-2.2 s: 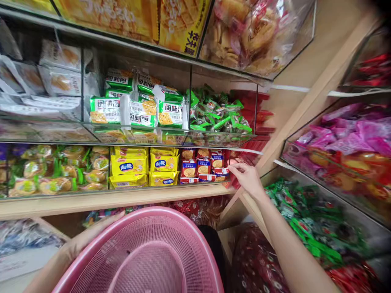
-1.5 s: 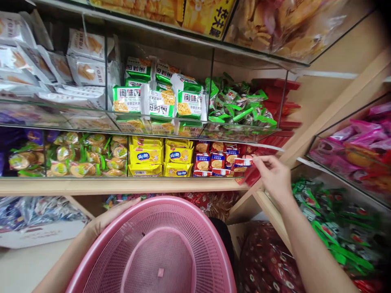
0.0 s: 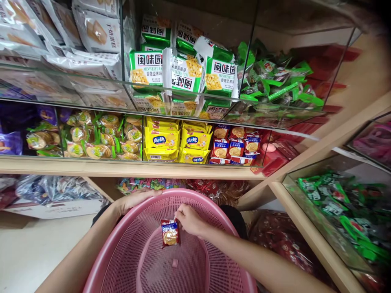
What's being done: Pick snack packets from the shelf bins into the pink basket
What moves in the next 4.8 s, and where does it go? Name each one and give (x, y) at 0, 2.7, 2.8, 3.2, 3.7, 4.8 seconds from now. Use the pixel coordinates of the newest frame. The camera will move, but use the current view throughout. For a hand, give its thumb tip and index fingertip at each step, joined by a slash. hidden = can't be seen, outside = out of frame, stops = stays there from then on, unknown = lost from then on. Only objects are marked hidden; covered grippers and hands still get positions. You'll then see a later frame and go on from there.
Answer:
pink plastic basket: (173, 251) (176, 224) stops
left hand: (162, 194)/(162, 205) (161, 189)/(163, 197) (161, 189)/(163, 197) (160, 189)/(163, 201) stops
right hand: (177, 212)/(176, 218) (233, 124)/(230, 128) (231, 121)/(231, 129) (230, 113)/(234, 127) (233, 114)/(236, 127) (241, 130)/(238, 132)

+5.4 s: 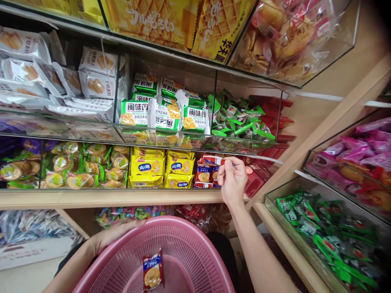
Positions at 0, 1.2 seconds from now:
pink plastic basket: (159, 265) outside
red and blue biscuit packet: (211, 160) (149, 273)
left hand: (145, 220)/(149, 234) (156, 270)/(155, 268)
right hand: (228, 161)/(227, 161) (170, 248)/(169, 248)

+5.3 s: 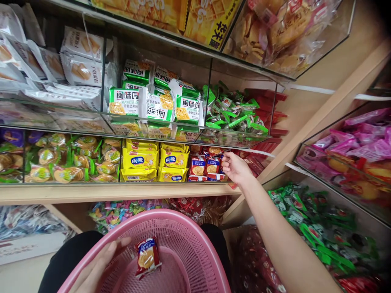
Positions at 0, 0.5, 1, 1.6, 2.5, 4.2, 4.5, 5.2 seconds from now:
red and blue biscuit packet: (215, 151) (217, 153) (207, 202) (147, 253) (148, 246) stops
right hand: (223, 153)/(227, 155) (227, 152)/(230, 153) (224, 205)/(226, 206) (160, 256)/(163, 262) (158, 243)/(157, 231) (223, 170)/(219, 167) (210, 163)/(204, 160) (200, 162)/(196, 156)

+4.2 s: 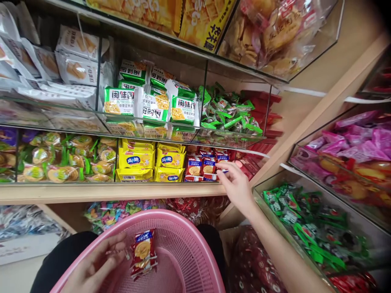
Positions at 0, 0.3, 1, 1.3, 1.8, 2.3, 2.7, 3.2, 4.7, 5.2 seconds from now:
red and blue biscuit packet: hidden hidden hidden hidden hidden (201, 160) (197, 165) (167, 218) (140, 242) (143, 241)
left hand: (123, 249)/(125, 237) (122, 247)/(124, 236) (122, 249)/(125, 236) (123, 251)/(127, 238) (125, 250)/(129, 238) (125, 252)/(128, 239) (122, 254)/(126, 241) (122, 251)/(122, 228) (136, 238)/(132, 229) (139, 236)/(141, 229)
right hand: (218, 171)/(214, 167) (206, 164)/(201, 160) (196, 163)/(192, 157) (199, 161)/(194, 156) (199, 158)/(194, 157) (199, 158)/(197, 160) (203, 158)/(203, 161) (178, 201)/(175, 203) (148, 247)/(147, 229) (151, 250)/(151, 229)

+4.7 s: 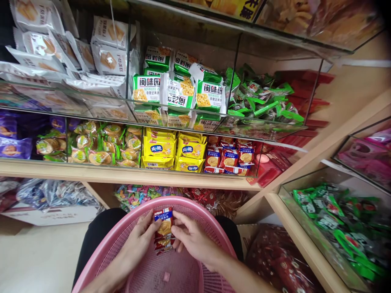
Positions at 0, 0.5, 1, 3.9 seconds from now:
left hand: (159, 218)/(155, 211) (162, 217)/(163, 211) unknown
right hand: (170, 227)/(168, 212) (173, 231)/(171, 212) (184, 230)/(180, 217) (216, 136)/(221, 136)

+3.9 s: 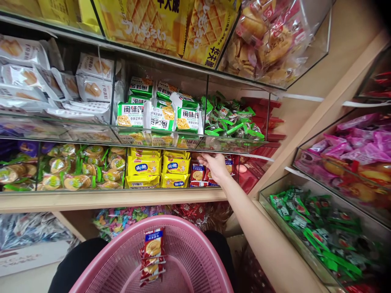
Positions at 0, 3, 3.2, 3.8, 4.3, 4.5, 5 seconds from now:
red and blue biscuit packet: hidden (187, 210) (157, 243) (154, 238) (154, 241) stops
right hand: (199, 153)/(204, 152) (189, 217)/(188, 209) (160, 234)/(160, 231) (157, 230)/(160, 232) (159, 232)/(161, 233) (161, 233)/(162, 237) (160, 232)/(161, 239)

